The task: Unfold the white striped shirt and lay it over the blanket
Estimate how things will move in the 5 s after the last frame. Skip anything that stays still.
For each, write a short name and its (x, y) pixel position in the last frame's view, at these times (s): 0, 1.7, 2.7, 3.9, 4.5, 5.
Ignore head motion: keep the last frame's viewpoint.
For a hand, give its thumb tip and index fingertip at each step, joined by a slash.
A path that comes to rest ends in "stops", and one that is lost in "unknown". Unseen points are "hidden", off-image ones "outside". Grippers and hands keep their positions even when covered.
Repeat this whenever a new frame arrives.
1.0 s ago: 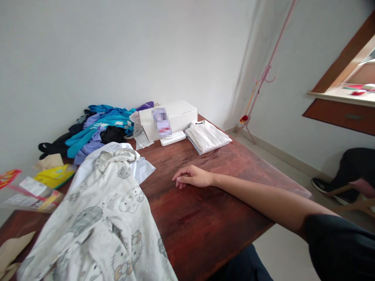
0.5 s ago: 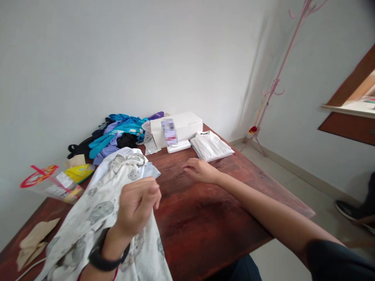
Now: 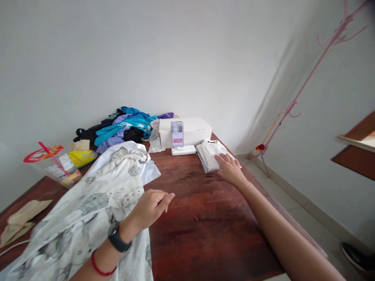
white striped shirt: (212, 155) (177, 183) (172, 178) (173, 196) (182, 227) (177, 229)
left hand: (173, 194)/(165, 214) (176, 204)/(183, 185) (169, 196)/(178, 187) (155, 176)/(167, 175) (155, 175)/(166, 174) unknown
right hand: (220, 171)/(216, 157) (193, 175)/(182, 177) (195, 175)/(189, 177) (204, 171)/(191, 173) (187, 187)/(186, 185) (185, 204)/(189, 208)

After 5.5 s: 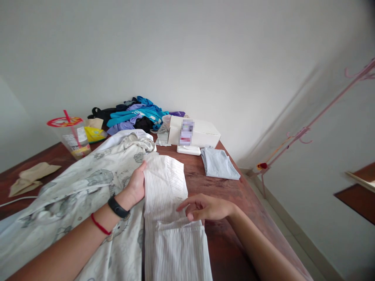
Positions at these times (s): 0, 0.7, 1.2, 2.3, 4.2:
white striped shirt: (172, 219) (168, 221) (168, 221) (176, 226) (174, 212)
left hand: (150, 161)/(160, 161) (151, 160)/(165, 163) (156, 160)/(164, 160) (179, 188)/(188, 181) (155, 163)/(162, 164)
right hand: (187, 222)/(176, 214) (181, 200)/(179, 201) (186, 204)/(179, 195) (182, 208)/(172, 205) (179, 205)/(180, 187)

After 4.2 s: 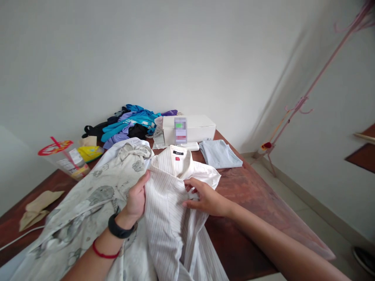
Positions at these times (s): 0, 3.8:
white striped shirt: (179, 215) (89, 230)
left hand: (150, 170)/(158, 169) (122, 107)/(121, 117)
right hand: (183, 206)/(182, 188) (192, 208)/(183, 203)

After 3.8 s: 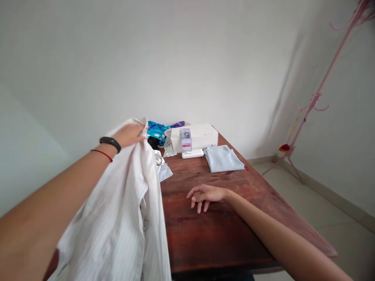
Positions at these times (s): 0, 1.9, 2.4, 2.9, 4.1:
white striped shirt: (120, 215) (121, 205) stops

